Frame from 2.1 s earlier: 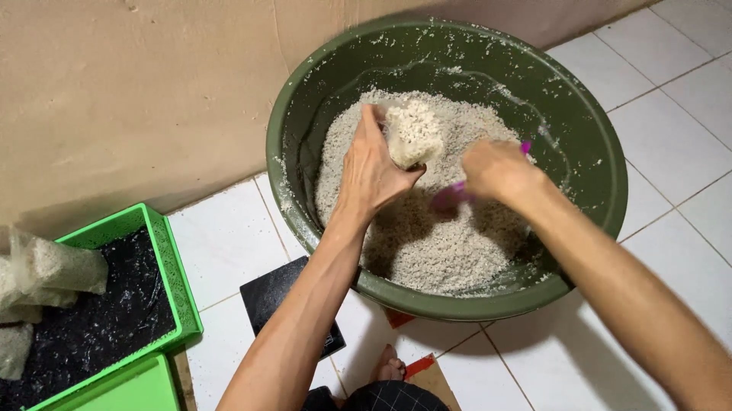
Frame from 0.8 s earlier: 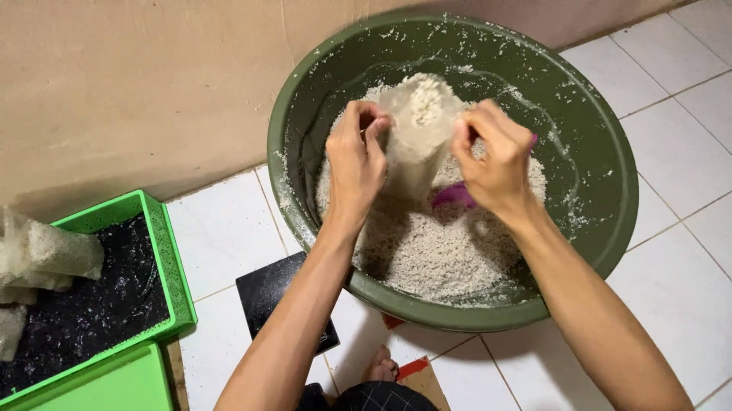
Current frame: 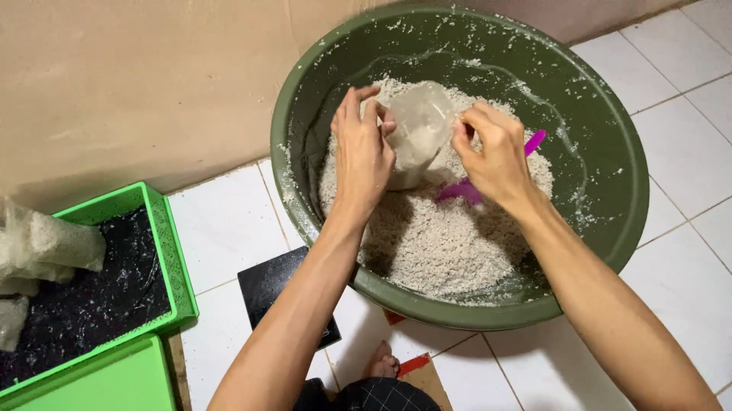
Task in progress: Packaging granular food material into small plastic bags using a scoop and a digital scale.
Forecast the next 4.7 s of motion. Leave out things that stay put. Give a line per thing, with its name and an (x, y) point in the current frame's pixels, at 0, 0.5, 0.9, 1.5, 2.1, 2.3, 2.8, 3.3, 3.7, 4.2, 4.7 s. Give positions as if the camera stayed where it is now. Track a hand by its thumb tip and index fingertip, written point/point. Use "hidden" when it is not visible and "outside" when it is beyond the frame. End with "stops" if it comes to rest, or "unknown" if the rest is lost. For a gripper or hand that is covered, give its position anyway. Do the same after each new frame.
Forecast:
magenta plastic scoop: (474, 188) (474, 188) (483, 194) (558, 131) (504, 75) (527, 58) (483, 188) (547, 137) (524, 77) (537, 75) (472, 181)
right hand: (457, 125)/(459, 138) (483, 159)/(484, 150) (493, 194)/(495, 189) (579, 131)/(572, 154) (533, 79)/(524, 68) (561, 56)/(553, 59) (496, 182)/(501, 180) (573, 132)/(563, 145) (530, 66)/(543, 82) (554, 69)/(565, 76) (486, 184)/(487, 179)

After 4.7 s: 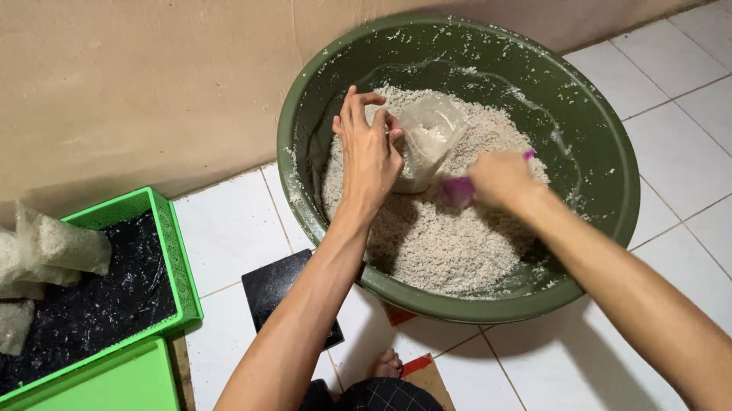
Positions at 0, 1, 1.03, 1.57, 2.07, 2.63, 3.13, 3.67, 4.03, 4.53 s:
clear plastic bag of white grains: (428, 142) (425, 145) (426, 144) (427, 143) (426, 142) (431, 148) (428, 146) (455, 115) (502, 96) (462, 79)
magenta plastic scoop: (470, 185) (525, 78) (524, 78) (486, 194) stops
left hand: (402, 131)/(394, 134) (393, 133)/(394, 135) (393, 134)/(393, 135) (403, 133)/(394, 136) (400, 129)/(392, 131) (400, 143)/(398, 132) (396, 138)/(395, 122) (404, 104)/(413, 91) (420, 114)/(413, 82) (464, 145)/(422, 84)
right hand: (483, 190)/(485, 185) (537, 74)/(546, 71) (538, 74)/(546, 73) (481, 163)/(488, 150) (465, 128)/(464, 147) (466, 142)/(464, 155) (454, 152)/(462, 145) (415, 175)/(443, 113) (464, 123)/(529, 86) (462, 131)/(456, 88)

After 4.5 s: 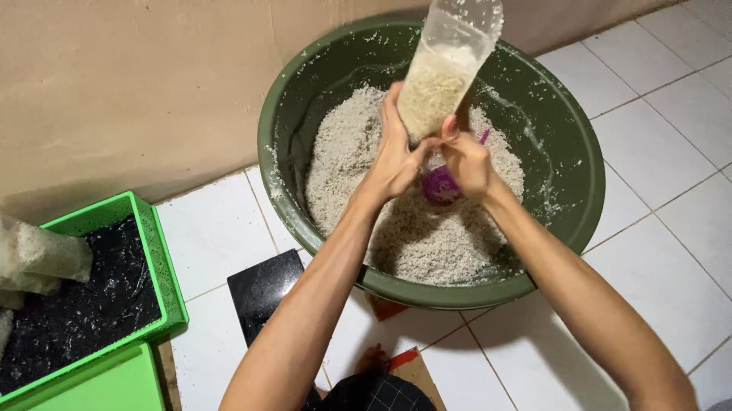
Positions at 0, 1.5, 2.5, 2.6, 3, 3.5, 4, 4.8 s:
clear plastic bag of white grains: (441, 74) (447, 170) (454, 168) (456, 169) (458, 160) (419, 145) (219, 250) (256, 289)
left hand: (445, 138)/(405, 80) (423, 126)/(442, 95) (386, 119)/(414, 103) (409, 127)/(413, 122) (409, 194)/(419, 158) (378, 168)/(362, 135) (171, 313)/(194, 251) (223, 314)/(234, 287)
right hand: (443, 125)/(437, 83) (450, 223)/(440, 139) (467, 217)/(463, 150) (463, 212)/(460, 163) (455, 211)/(452, 166) (386, 208)/(432, 119) (224, 315)/(236, 241) (271, 308)/(261, 284)

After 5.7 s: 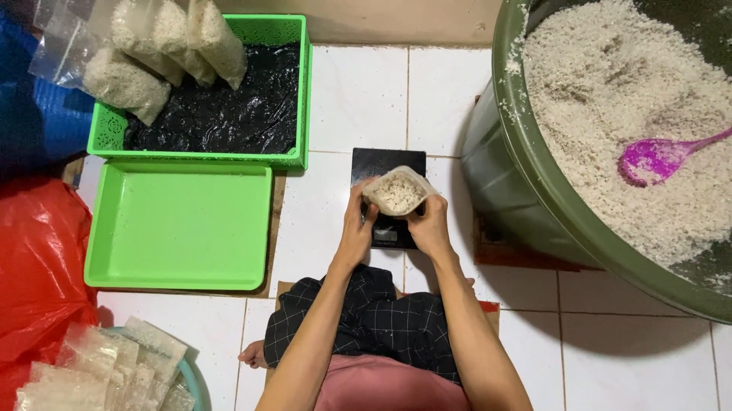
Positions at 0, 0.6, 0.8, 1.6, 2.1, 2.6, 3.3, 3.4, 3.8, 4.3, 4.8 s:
clear plastic bag of white grains: (398, 192) (399, 188) (399, 187) (407, 184) (409, 185) (416, 180) (408, 181) (412, 181) (394, 193) stops
left hand: (376, 199)/(378, 178) (374, 198)/(376, 179) (373, 198)/(376, 179) (361, 195)/(354, 187) (363, 187)/(356, 186) (366, 198)/(367, 187) (376, 214)/(378, 190) (369, 209)/(375, 186) (361, 201)/(373, 188) (360, 198)/(370, 183) (361, 197)/(365, 183)
right hand: (401, 206)/(402, 183) (406, 213)/(404, 183) (404, 214)/(403, 180) (391, 207)/(407, 189) (381, 211)/(406, 188) (394, 207)/(422, 185) (392, 215)/(414, 186) (396, 212)/(416, 187) (388, 214)/(403, 187) (395, 221)/(410, 178) (404, 221)/(411, 185)

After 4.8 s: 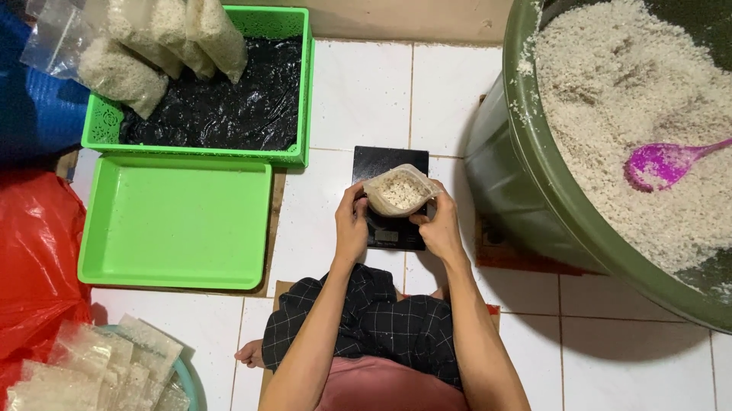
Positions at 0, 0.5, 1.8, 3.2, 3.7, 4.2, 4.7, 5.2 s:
clear plastic bag of white grains: (399, 192) (397, 188) (559, 93) (403, 185) (404, 182) (402, 182) (395, 188) (395, 188)
right hand: (407, 220)/(414, 184) (385, 220)/(400, 187) (494, 106)/(522, 95) (400, 211)/(402, 190) (415, 217)/(420, 181) (416, 214)/(420, 185) (453, 201)/(446, 181) (716, 134)/(697, 120)

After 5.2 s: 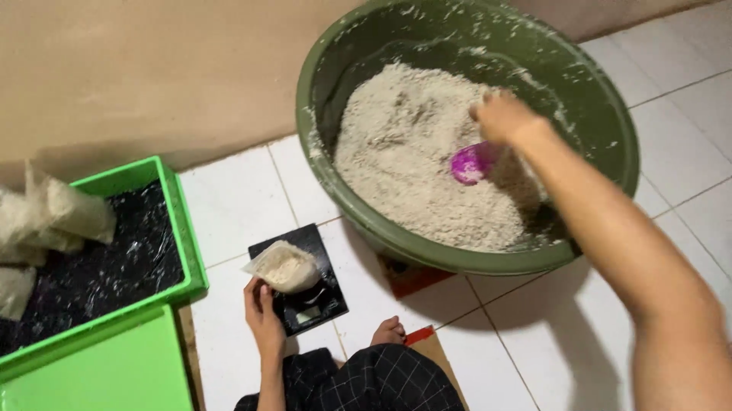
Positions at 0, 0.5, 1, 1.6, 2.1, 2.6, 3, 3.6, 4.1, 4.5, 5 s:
clear plastic bag of white grains: (285, 267) (285, 267) (285, 267) (285, 267) (285, 267) (285, 267) (285, 267) (285, 267) (285, 267) (285, 267) (270, 269)
magenta plastic scoop: (487, 153) (493, 127) (504, 143) (484, 139) (348, 194) (314, 226) (303, 233) (289, 249) (301, 247) (408, 153) (448, 206)
left hand: (264, 287)/(263, 274) (263, 286)/(260, 275) (265, 287)/(263, 274) (265, 288)/(261, 272) (295, 299)/(246, 266) (299, 295)/(250, 268) (299, 294)/(251, 265) (280, 303)/(248, 269) (279, 302)/(246, 270) (270, 299)/(237, 272) (315, 245)/(322, 252)
right hand: (492, 128)/(479, 122) (490, 134)/(501, 130) (508, 142)/(509, 152) (495, 137)/(497, 151) (365, 186)/(365, 191) (331, 226)/(344, 227) (324, 234)/(328, 225) (310, 241)/(306, 233) (326, 236)/(316, 231) (435, 161)/(434, 154) (442, 170)/(445, 173)

